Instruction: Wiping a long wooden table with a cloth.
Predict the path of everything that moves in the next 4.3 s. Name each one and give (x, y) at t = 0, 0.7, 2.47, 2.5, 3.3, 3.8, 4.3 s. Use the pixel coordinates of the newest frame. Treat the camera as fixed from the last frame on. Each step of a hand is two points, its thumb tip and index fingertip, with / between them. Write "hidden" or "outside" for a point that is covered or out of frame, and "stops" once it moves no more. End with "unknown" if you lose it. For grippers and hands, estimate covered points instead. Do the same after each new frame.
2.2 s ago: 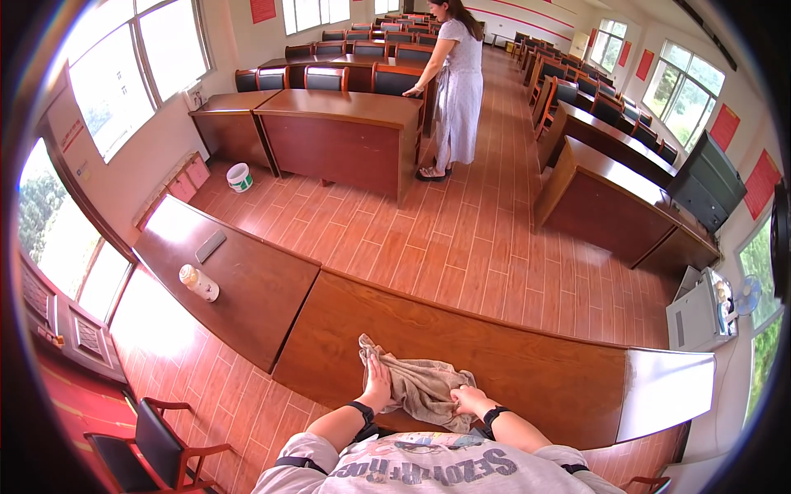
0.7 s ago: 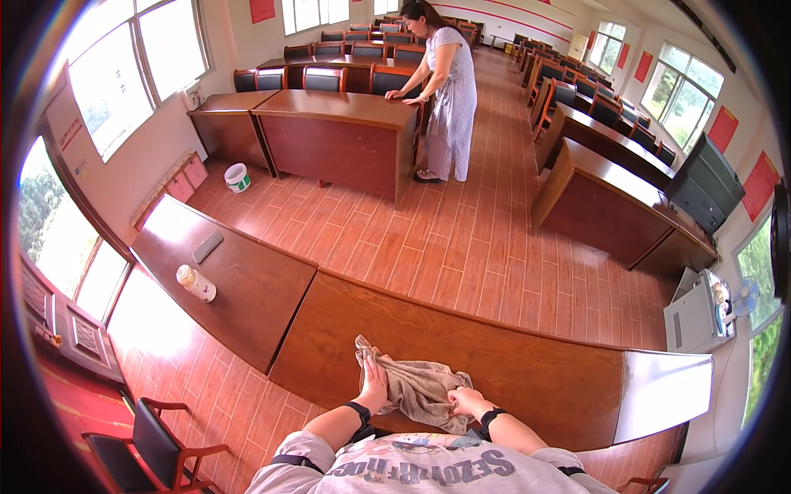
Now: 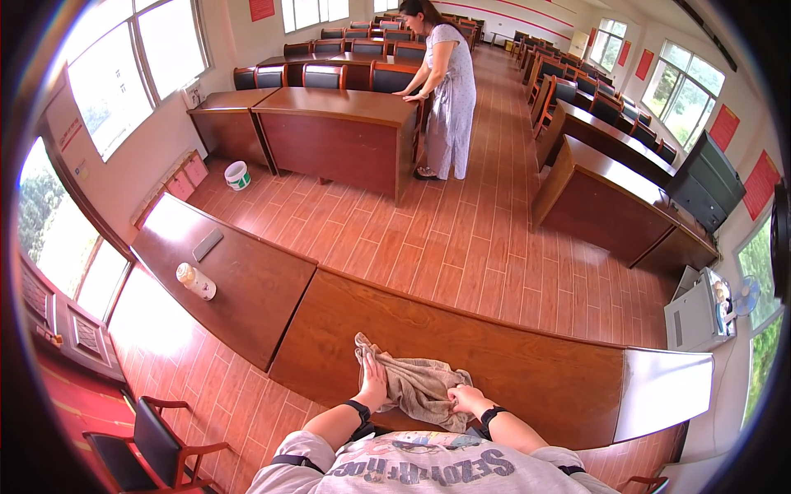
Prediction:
left hand: (390, 399)/(380, 365) (390, 398)/(380, 365) (390, 398)/(381, 366) (390, 398)/(381, 366) (389, 400)/(381, 366) (390, 395)/(381, 366) (371, 384)/(376, 359)

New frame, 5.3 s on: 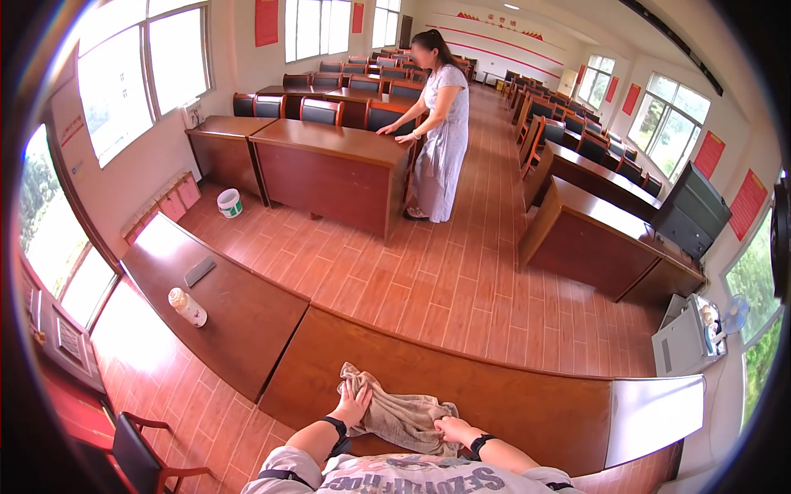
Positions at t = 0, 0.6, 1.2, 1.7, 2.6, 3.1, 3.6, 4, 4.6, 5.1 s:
beige cloth: (399, 416) (397, 395) (396, 397) (399, 392) (399, 395) (398, 396) (396, 398) (397, 397) (396, 396) (397, 426)
left hand: (359, 415)/(368, 391) (353, 394)/(358, 379) (371, 411)/(365, 373) (372, 409)/(367, 370) unknown
right hand: (443, 439)/(438, 431) (444, 413)/(443, 405) (436, 414)/(437, 400) (439, 412)/(438, 397) (437, 416)/(439, 399) (439, 412)/(438, 400) (439, 413)/(437, 404) (434, 406)/(437, 404) (434, 424)/(435, 409) (438, 447)/(435, 437)

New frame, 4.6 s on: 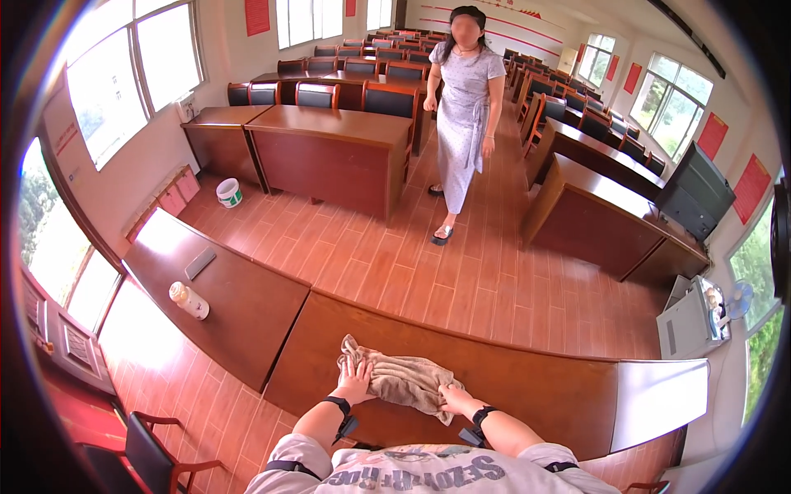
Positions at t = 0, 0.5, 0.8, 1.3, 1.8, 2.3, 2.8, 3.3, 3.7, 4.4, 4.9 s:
beige cloth: (403, 380) (405, 411) (470, 437) (463, 437) (335, 423) (299, 408) (362, 428) (485, 435) (400, 378) (355, 349) (523, 435)
left hand: (377, 399)/(369, 363) (360, 430)/(377, 411) (419, 443)/(448, 432) (430, 447)/(455, 430) (311, 430)/(322, 414) (294, 424)/(294, 402) (360, 444)/(371, 424) (479, 428)/(494, 413) (374, 373)/(370, 346) (339, 349)/(344, 322) (516, 433)/(536, 417)
right hand: (442, 409)/(443, 393) (447, 431)/(443, 422) (499, 464)/(503, 453) (482, 460)/(480, 440) (360, 438)/(354, 429) (314, 423)/(309, 415) (397, 452)/(392, 437) (498, 467)/(515, 448) (419, 411)/(426, 380) (382, 366)/(374, 347) (526, 469)/(537, 451)

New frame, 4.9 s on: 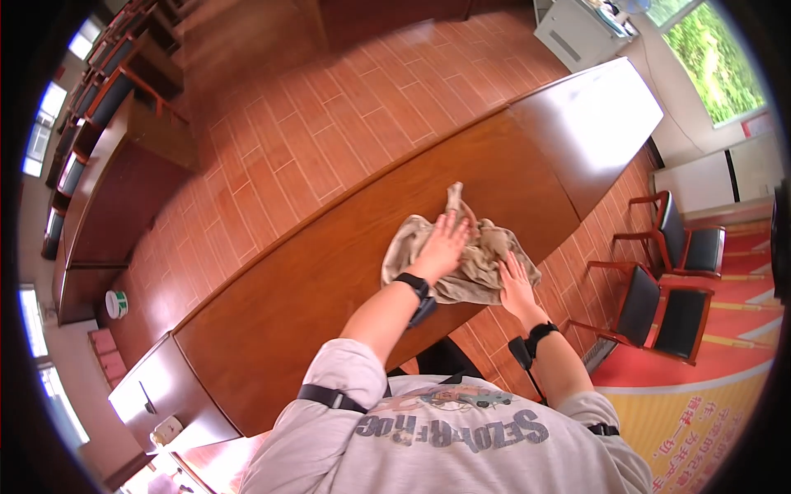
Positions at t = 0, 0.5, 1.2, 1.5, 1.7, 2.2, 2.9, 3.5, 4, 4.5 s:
beige cloth: (470, 257) (406, 294) (283, 376) (309, 344) (363, 307) (474, 222) (558, 148) (535, 147) (574, 117) (606, 108)
left hand: (460, 261)/(467, 229) (392, 316)/(384, 278) (283, 398)/(254, 393) (309, 363)/(280, 340) (357, 324)/(333, 295) (473, 233)/(457, 199) (551, 142)/(537, 116) (513, 153)/(492, 119) (557, 126)/(540, 99) (597, 110)/(587, 82)
right hand: (505, 289)/(500, 262) (439, 324)/(421, 293) (306, 378)/(277, 370) (346, 351)/(317, 339) (401, 322)/(379, 300) (498, 241)/(488, 212) (579, 177)/(577, 153) (568, 166)/(558, 150) (600, 128)/(592, 116) (628, 131)/(623, 121)

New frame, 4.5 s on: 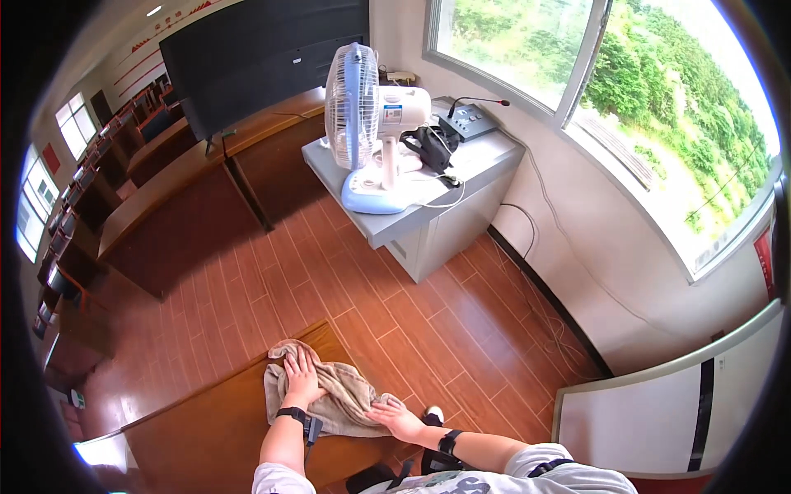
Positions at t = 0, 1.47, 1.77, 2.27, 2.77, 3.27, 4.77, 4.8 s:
beige cloth: (334, 394) (337, 435) (349, 426) (297, 462) (294, 464) (277, 471) (138, 488) (135, 488)
left hand: (331, 392)/(308, 352) (340, 451)/(299, 433) (345, 448)/(320, 430) (294, 479)/(268, 464) (288, 478)/(262, 463) (279, 485)/(247, 476) unknown
right hand: (387, 422)/(367, 412) (395, 445)/(345, 428) (390, 441)/(366, 425) (341, 466)/(322, 458) (350, 473)/(314, 462) (336, 475)/(299, 471) outside/(134, 487) outside/(132, 486)

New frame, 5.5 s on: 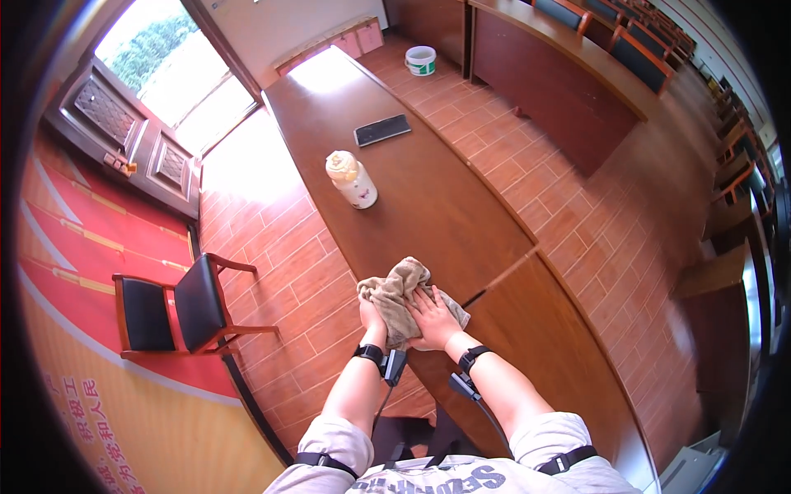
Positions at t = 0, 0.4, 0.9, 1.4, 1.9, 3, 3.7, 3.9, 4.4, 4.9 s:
beige cloth: (402, 298) (397, 278) (344, 174) (310, 132) (308, 110) (316, 102) (338, 91) (302, 119) (346, 94) (314, 117)
left hand: (365, 289)/(381, 286) (359, 258)/(375, 258) (313, 160)/(324, 170) (293, 126)/(288, 123) (313, 102)/(318, 88) (316, 104)/(329, 90) (335, 92)/(351, 86) (296, 117)/(314, 114) (348, 94)/(366, 89) (307, 119)/(326, 113)
right hand: (416, 341)/(413, 300) (393, 321)/(399, 285) (330, 206)/(343, 183) (302, 154)/(312, 131) (299, 137)/(309, 121) (306, 119)/(322, 104) (314, 109)/(331, 102) (282, 139)/(295, 130) (336, 113)/(350, 99) (297, 139)/(315, 125)

